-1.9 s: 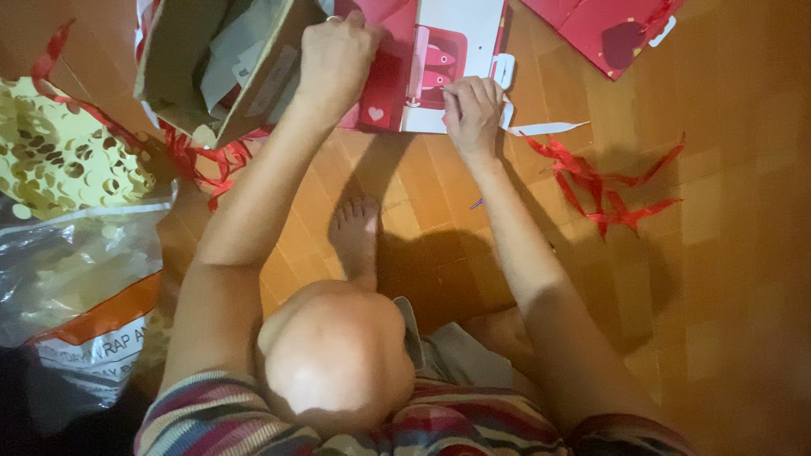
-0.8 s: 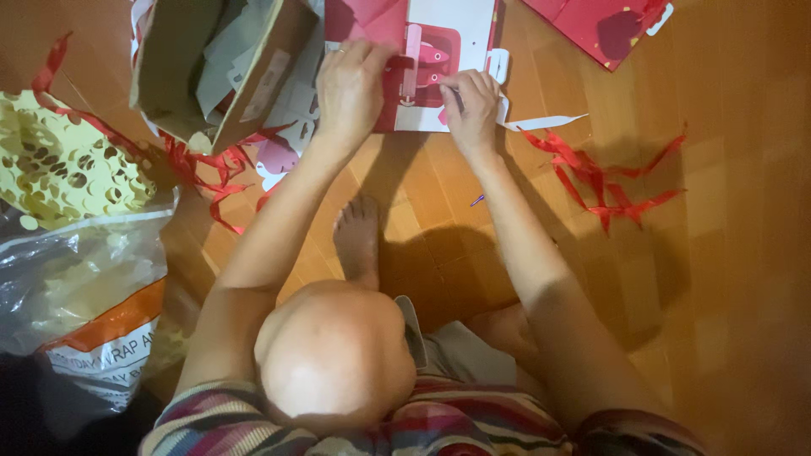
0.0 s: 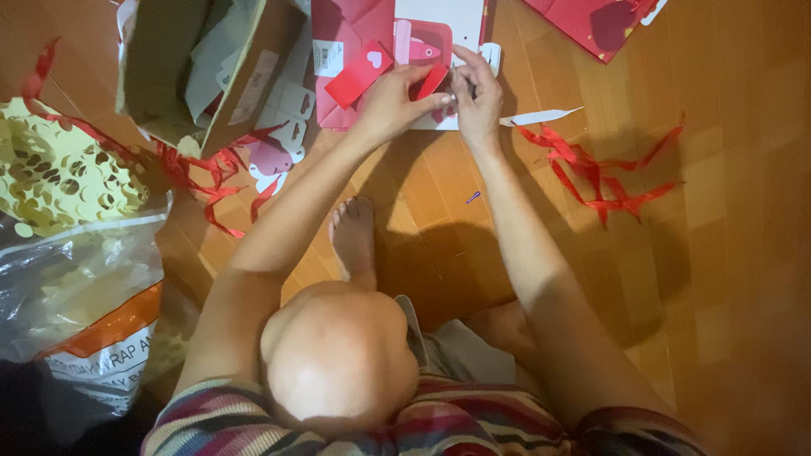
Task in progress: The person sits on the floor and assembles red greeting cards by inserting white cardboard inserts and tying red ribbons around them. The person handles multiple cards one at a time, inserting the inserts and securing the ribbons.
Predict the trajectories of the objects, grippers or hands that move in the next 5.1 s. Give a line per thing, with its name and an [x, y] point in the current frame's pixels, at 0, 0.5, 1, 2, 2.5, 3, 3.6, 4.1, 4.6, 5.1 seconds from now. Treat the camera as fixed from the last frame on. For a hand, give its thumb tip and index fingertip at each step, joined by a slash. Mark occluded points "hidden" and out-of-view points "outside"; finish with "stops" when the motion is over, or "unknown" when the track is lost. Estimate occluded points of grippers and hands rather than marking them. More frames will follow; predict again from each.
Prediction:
red gift tag with white heart: [431, 81] [429, 78] [426, 88] [424, 61] [415, 62] [415, 63] [413, 58] [439, 85] [434, 104] [434, 104]
white ribbon: [530, 118] [529, 118] [528, 119] [531, 119] [531, 117] [531, 118] [530, 120] [530, 119] [433, 68] [431, 76]
left hand: [450, 99]/[437, 65] [449, 102]/[432, 67] [441, 123]/[429, 69] [415, 80]/[415, 26] [431, 78]/[432, 63] [432, 84]/[429, 76] [444, 94]/[436, 73] [446, 69]/[437, 71] [382, 13]/[390, 20] outside/[429, 10]
right hand: [454, 77]/[455, 53] [451, 81]/[444, 59] [444, 85]/[435, 77] [454, 75]/[455, 72] [451, 75]/[457, 61] [446, 79]/[447, 64] [451, 79]/[455, 71] [453, 83]/[454, 70] [447, 88]/[453, 82] [471, 76]/[483, 49]

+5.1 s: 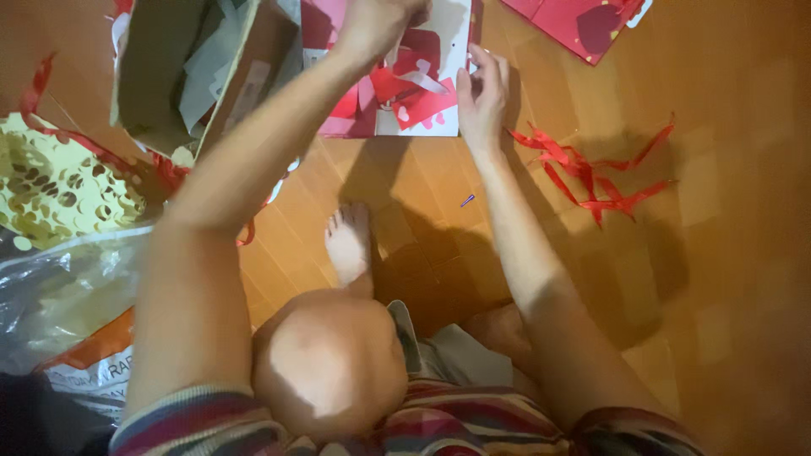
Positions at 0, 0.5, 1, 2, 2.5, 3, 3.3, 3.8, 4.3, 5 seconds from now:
pink and white gift bag: [389, 53] [388, 48] [389, 49] [382, 55] [380, 56] [376, 57] [370, 55] [379, 53] [396, 53] [393, 54]
white ribbon: [421, 79] [453, 63] [463, 59] [451, 85] [450, 91] [443, 114] [439, 135] [449, 98] [459, 60] [459, 60]
left hand: outside/[417, 13] [445, 44]/[445, 46] [447, 71]/[447, 48] [443, 60]/[442, 51] [455, 49]/[436, 42] [438, 42]/[425, 41] [434, 45]/[427, 37] [460, 50]/[440, 43] [392, 74]/[383, 42] [297, 40]/[276, 9]
right hand: [461, 76]/[471, 50] [470, 62]/[471, 43] [468, 75]/[472, 46] [460, 68]/[456, 42] [470, 54]/[469, 49] [507, 52]/[504, 49] [439, 99]/[436, 91] [465, 41]/[445, 40] [493, 35]/[477, 40] [470, 57]/[467, 56]

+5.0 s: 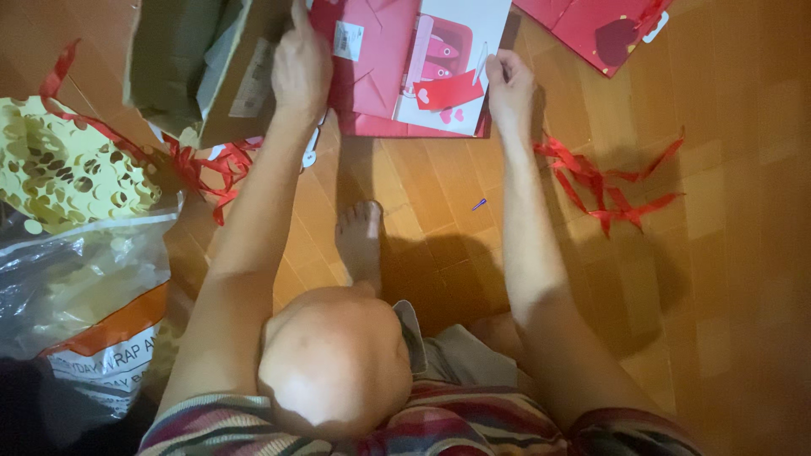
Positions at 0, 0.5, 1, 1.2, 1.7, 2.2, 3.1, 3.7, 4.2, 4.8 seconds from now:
pink and white gift bag: [412, 53] [414, 50] [420, 46] [451, 41] [601, 28] [570, 33] stops
red gift bag with gold hearts: [405, 128] [405, 128] [405, 128] [405, 128] [405, 128] [426, 60] [413, 68] stops
red ribbon: hidden hidden hidden hidden [567, 159] [528, 134] [542, 148] [458, 116] [459, 109] [466, 93]
left hand: [315, 34]/[295, 1] [360, 55]/[335, 5] [356, 50]/outside [364, 25]/outside [341, 10]/[341, 1] [375, 58]/[379, 49] [463, 110]/[449, 93] [446, 102]/[449, 92] [447, 106]/[452, 88] [454, 98]/[450, 90]
right hand: [490, 60]/[487, 58] [483, 69]/[495, 69] [491, 59]/[502, 63] [547, 31]/[553, 37] [664, 10]/[658, 17] [528, 134]/[531, 131] [493, 74]/[495, 66] [464, 97]/[465, 93] [461, 95]/[464, 92] [468, 92]/[471, 84]

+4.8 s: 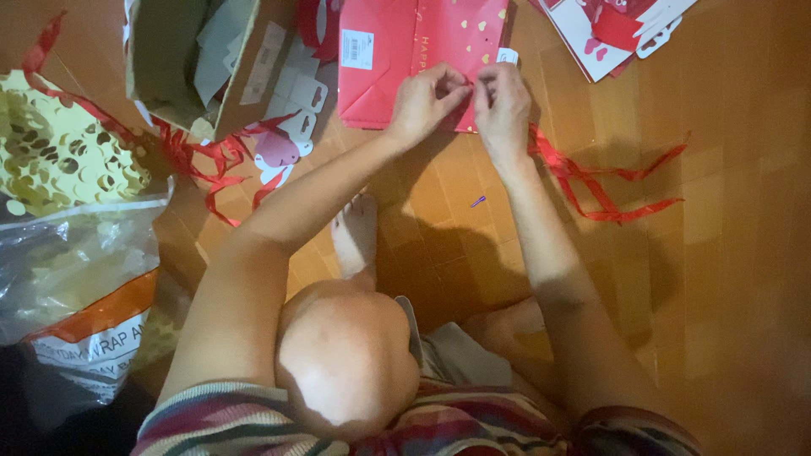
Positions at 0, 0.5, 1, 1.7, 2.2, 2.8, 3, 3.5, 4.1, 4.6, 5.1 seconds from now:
red ribbon: [471, 86] [476, 88] [461, 79] [459, 78] [459, 80] [469, 74] [466, 69] [465, 77] [469, 87] [475, 100] [475, 100]
dark red heart-shaped tag: hidden hidden outside outside outside [452, 88] [453, 87] [461, 94] [457, 105] hidden hidden
left hand: [464, 89]/[460, 82] [470, 94]/[468, 79] [458, 68]/[458, 71] outside outside [441, 70]/[452, 62] [442, 69]/[453, 60] [451, 82]/[456, 72] [465, 83]/[457, 81] [464, 90]/[456, 86] [468, 81]/[460, 76]
right hand: [479, 84]/[483, 76] [485, 94]/[484, 78] [465, 84]/[468, 66] [463, 77]/[468, 77] [462, 79]/[467, 77] [475, 89]/[476, 72] [473, 90]/[476, 66] [475, 89]/[471, 70] [466, 94]/[470, 79] [463, 104]/[473, 93] [467, 103]/[475, 96]

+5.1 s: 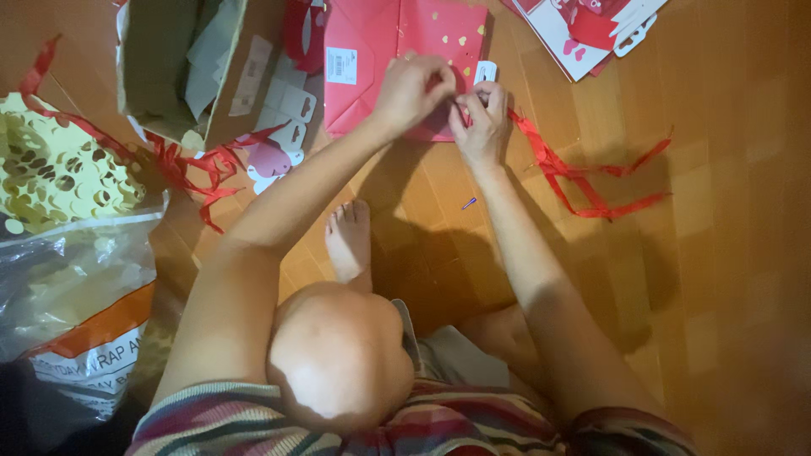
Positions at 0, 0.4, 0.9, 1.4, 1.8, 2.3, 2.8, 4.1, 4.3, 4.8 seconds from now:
red ribbon: [463, 106] [461, 109] [455, 89] [436, 97] [436, 94] [440, 89] [446, 64] [497, 55] [463, 75] hidden
left hand: [454, 86]/[445, 82] [458, 99]/[448, 96] [460, 48]/[454, 49] outside/[446, 14] [450, 53]/[451, 47] [447, 52]/[449, 48] [447, 54]/[443, 43] [442, 44]/[431, 20] [446, 45]/[435, 19] [470, 65]/[479, 8]
right hand: [453, 108]/[461, 101] [455, 111]/[461, 102] [452, 105]/[462, 101] [457, 102]/[466, 101] [483, 65]/[484, 52] [479, 67]/[475, 53] [471, 62]/[468, 46] [566, 41]/[559, 38] [498, 46]/[492, 47] [452, 64]/[449, 47]

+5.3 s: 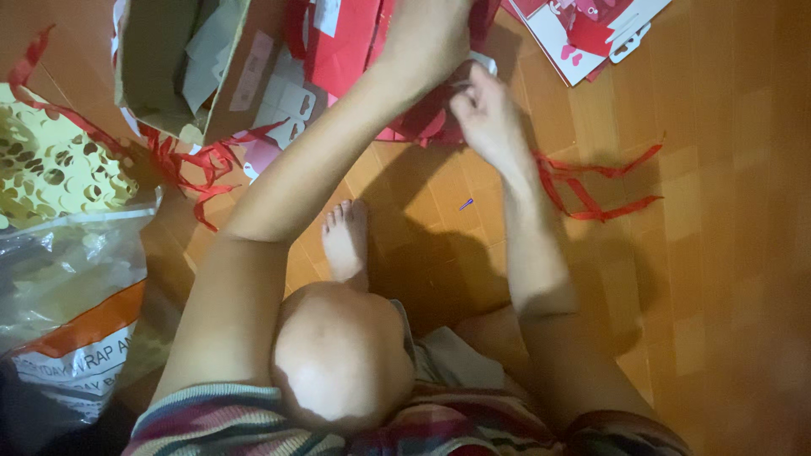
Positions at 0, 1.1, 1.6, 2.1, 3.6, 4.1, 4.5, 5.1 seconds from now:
red gift bag with gold hearts: [393, 53] [407, 40] [588, 21] [581, 28] stops
red gift bag with gold hearts: [412, 129] [412, 129] [412, 129] [412, 129] [409, 65] stops
red ribbon: hidden hidden hidden [529, 149] [524, 149] [450, 115] [445, 109] [446, 106]
right hand: [464, 91]/[462, 82] [438, 102]/[512, 41] [615, 56]/[669, 37] [551, 86]/[553, 84] [510, 72]/[510, 74] [458, 98]/[461, 95] stops

